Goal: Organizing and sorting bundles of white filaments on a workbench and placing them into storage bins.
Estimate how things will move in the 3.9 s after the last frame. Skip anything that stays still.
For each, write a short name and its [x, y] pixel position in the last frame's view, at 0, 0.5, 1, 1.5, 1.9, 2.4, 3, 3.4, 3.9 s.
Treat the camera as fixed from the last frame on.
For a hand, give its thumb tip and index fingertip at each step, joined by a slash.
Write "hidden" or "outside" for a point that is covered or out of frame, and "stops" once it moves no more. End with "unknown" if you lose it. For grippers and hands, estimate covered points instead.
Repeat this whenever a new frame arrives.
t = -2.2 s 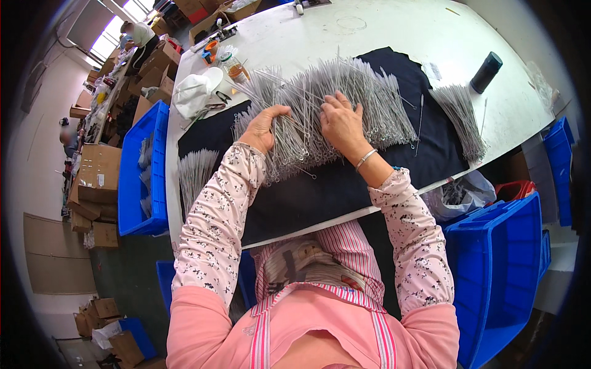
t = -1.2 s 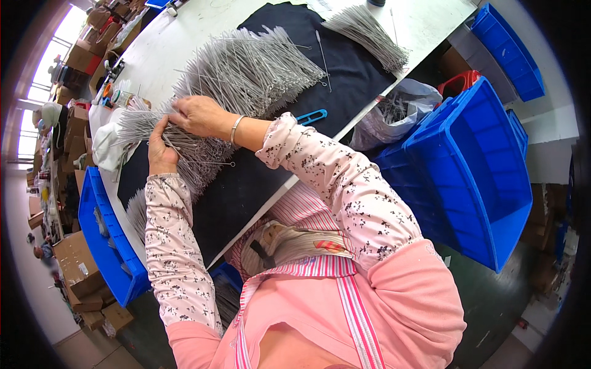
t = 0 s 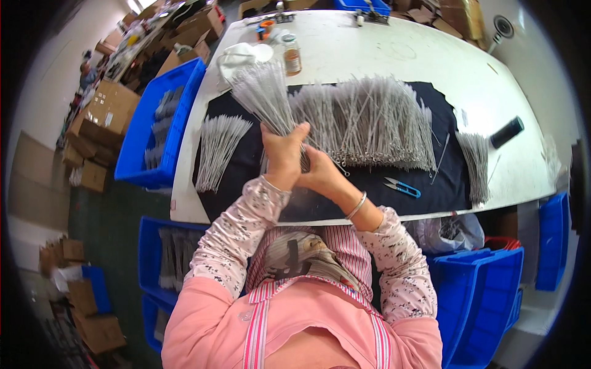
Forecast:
bundle of white-bristled wire brushes: [275, 113] [261, 165] [242, 163] [226, 184] [225, 185] [199, 186] [267, 183] [265, 189] [256, 181]
left hand: [306, 126]/[287, 115] [247, 189]/[233, 159] [252, 178]/[244, 164] [237, 168]/[222, 142] [227, 168]/[218, 139] [223, 189]/[220, 180] [264, 240]/[258, 214] [287, 241]/[284, 226] [282, 227]/[272, 217]
right hand: [292, 176]/[296, 150] [276, 204]/[269, 205] [239, 124]/[244, 146] [174, 168]/[169, 143] [185, 166]/[177, 156] [221, 158]/[225, 156] [255, 200]/[255, 195] [250, 218]/[246, 203] [269, 186]/[268, 183]

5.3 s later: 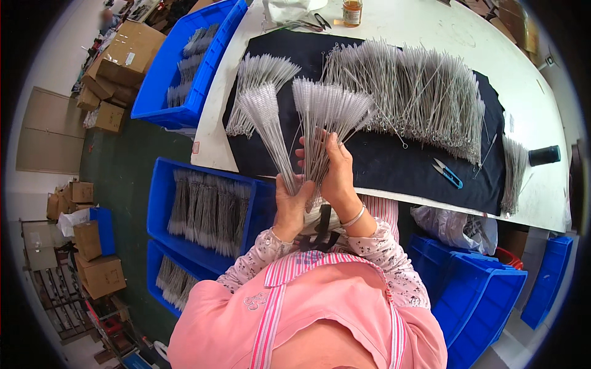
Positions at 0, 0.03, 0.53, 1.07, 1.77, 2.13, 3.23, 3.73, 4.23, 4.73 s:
bundle of white-bristled wire brushes: [312, 134] [312, 134] [324, 136] [318, 141] [331, 133] [334, 132] [291, 130] [303, 132] [315, 137] [300, 139]
left hand: [311, 182]/[299, 176] [312, 182]/[299, 177] [306, 179]/[304, 177] [296, 175]/[299, 176] [322, 189]/[304, 176] [334, 199]/[317, 168] [311, 195]/[318, 177] [312, 199]/[320, 180] [311, 201]/[322, 177] [309, 207]/[309, 178]
right hand: [329, 132]/[313, 133] [328, 132]/[313, 133] [313, 148]/[314, 140] [316, 146]/[312, 139] [326, 152]/[314, 135] [305, 150]/[310, 137] [311, 131]/[308, 132] [313, 140]/[309, 136] [320, 144]/[318, 139] [309, 147]/[303, 137]

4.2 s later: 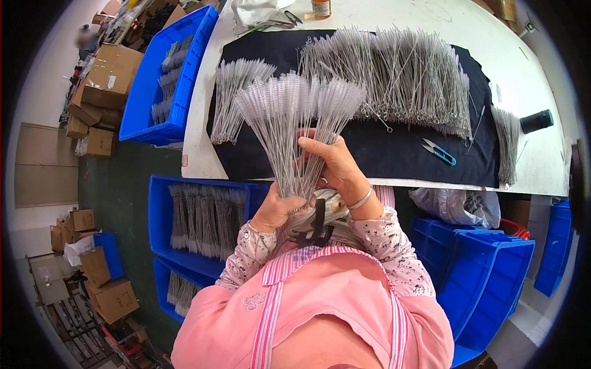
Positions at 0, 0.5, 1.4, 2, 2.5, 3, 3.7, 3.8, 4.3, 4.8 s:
bundle of white-bristled wire brushes: [297, 134] [283, 139] [301, 143] [318, 157] [319, 152] [315, 153] [283, 120] [280, 115] [253, 135] [218, 128]
bundle of white-bristled wire brushes: [231, 97] [231, 97] [231, 97] [231, 97] [234, 87] [216, 93] [237, 132] [249, 136] hidden hidden
left hand: [302, 198]/[310, 173] [300, 205]/[297, 175] [312, 207]/[295, 178] [286, 177]/[280, 163] [250, 105]/[227, 102] [222, 107]/[218, 105] [261, 148]/[255, 130] [282, 152]/[273, 129] [290, 160]/[276, 134] [233, 97]/[245, 95]
right hand: [303, 140]/[300, 136] [292, 144]/[285, 135] [320, 154]/[291, 136] [309, 166]/[297, 150] [308, 167]/[302, 150] [303, 167]/[299, 152] [268, 114]/[273, 126] [272, 112]/[267, 120] [296, 125]/[280, 117] [234, 159]/[227, 107]

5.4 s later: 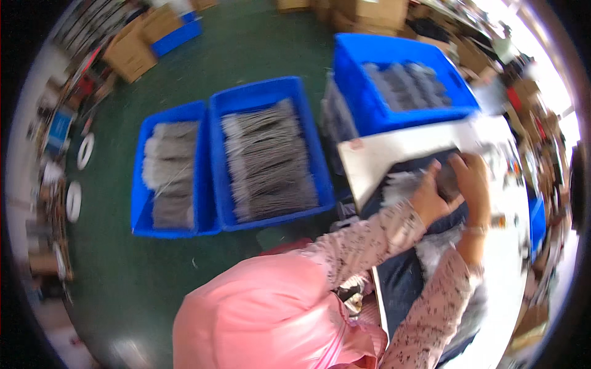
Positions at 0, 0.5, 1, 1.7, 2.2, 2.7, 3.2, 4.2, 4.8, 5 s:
bundle of white-bristled wire brushes: [427, 184] [438, 235] [463, 339] outside outside outside outside hidden hidden hidden
left hand: [436, 162]/[450, 166] [432, 227]/[441, 226] [425, 337]/[440, 332] outside outside outside outside outside outside [415, 334]/[421, 332]
right hand: [455, 157]/[455, 161] [409, 236]/[415, 236] [428, 358]/[446, 350] outside outside outside outside outside outside outside

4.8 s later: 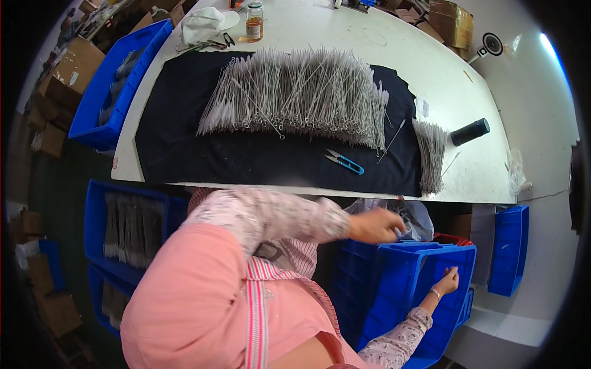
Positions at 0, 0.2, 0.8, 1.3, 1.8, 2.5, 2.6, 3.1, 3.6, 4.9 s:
bundle of white-bristled wire brushes: hidden hidden hidden hidden [363, 106] [364, 102] [362, 95] [372, 98] [376, 81] [235, 56]
left hand: [394, 237]/[402, 230] [318, 159]/[325, 150] [201, 130]/[207, 123] [267, 87]/[275, 85] [334, 109]/[346, 95] [331, 111]/[346, 99] [328, 110]/[342, 98] [340, 115]/[357, 106] [356, 115]/[363, 108] [241, 53]/[259, 32]
right hand: [456, 267]/[452, 266] [459, 232]/[458, 229] [377, 103]/[383, 93] [350, 92]/[369, 106] [343, 99]/[355, 100] [354, 95]/[366, 98] [357, 91]/[369, 91] [361, 94]/[371, 94] [371, 89]/[380, 88] [244, 78]/[237, 69]

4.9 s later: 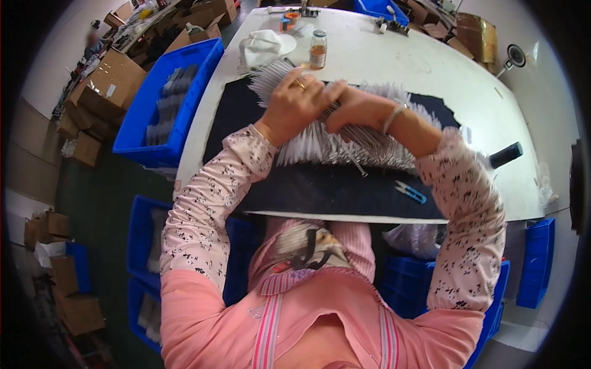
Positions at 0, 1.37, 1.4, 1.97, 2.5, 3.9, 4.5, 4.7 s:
bundle of white-bristled wire brushes: [319, 106] [232, 132] [236, 136] [236, 145] [244, 151] [286, 189] [282, 212] [280, 211]
left hand: [323, 101]/[342, 85] [253, 138]/[239, 101] [251, 136]/[237, 99] [241, 128]/[234, 101] [238, 134]/[231, 108] [279, 230]/[252, 194] [283, 231]/[291, 218] [290, 236]/[292, 222]
right hand: [331, 130]/[320, 117] [211, 120]/[216, 89] [210, 117]/[212, 86] [199, 120]/[197, 115] [210, 140]/[205, 122] [281, 211]/[276, 197] [299, 210]/[294, 210] [294, 209]/[291, 207]

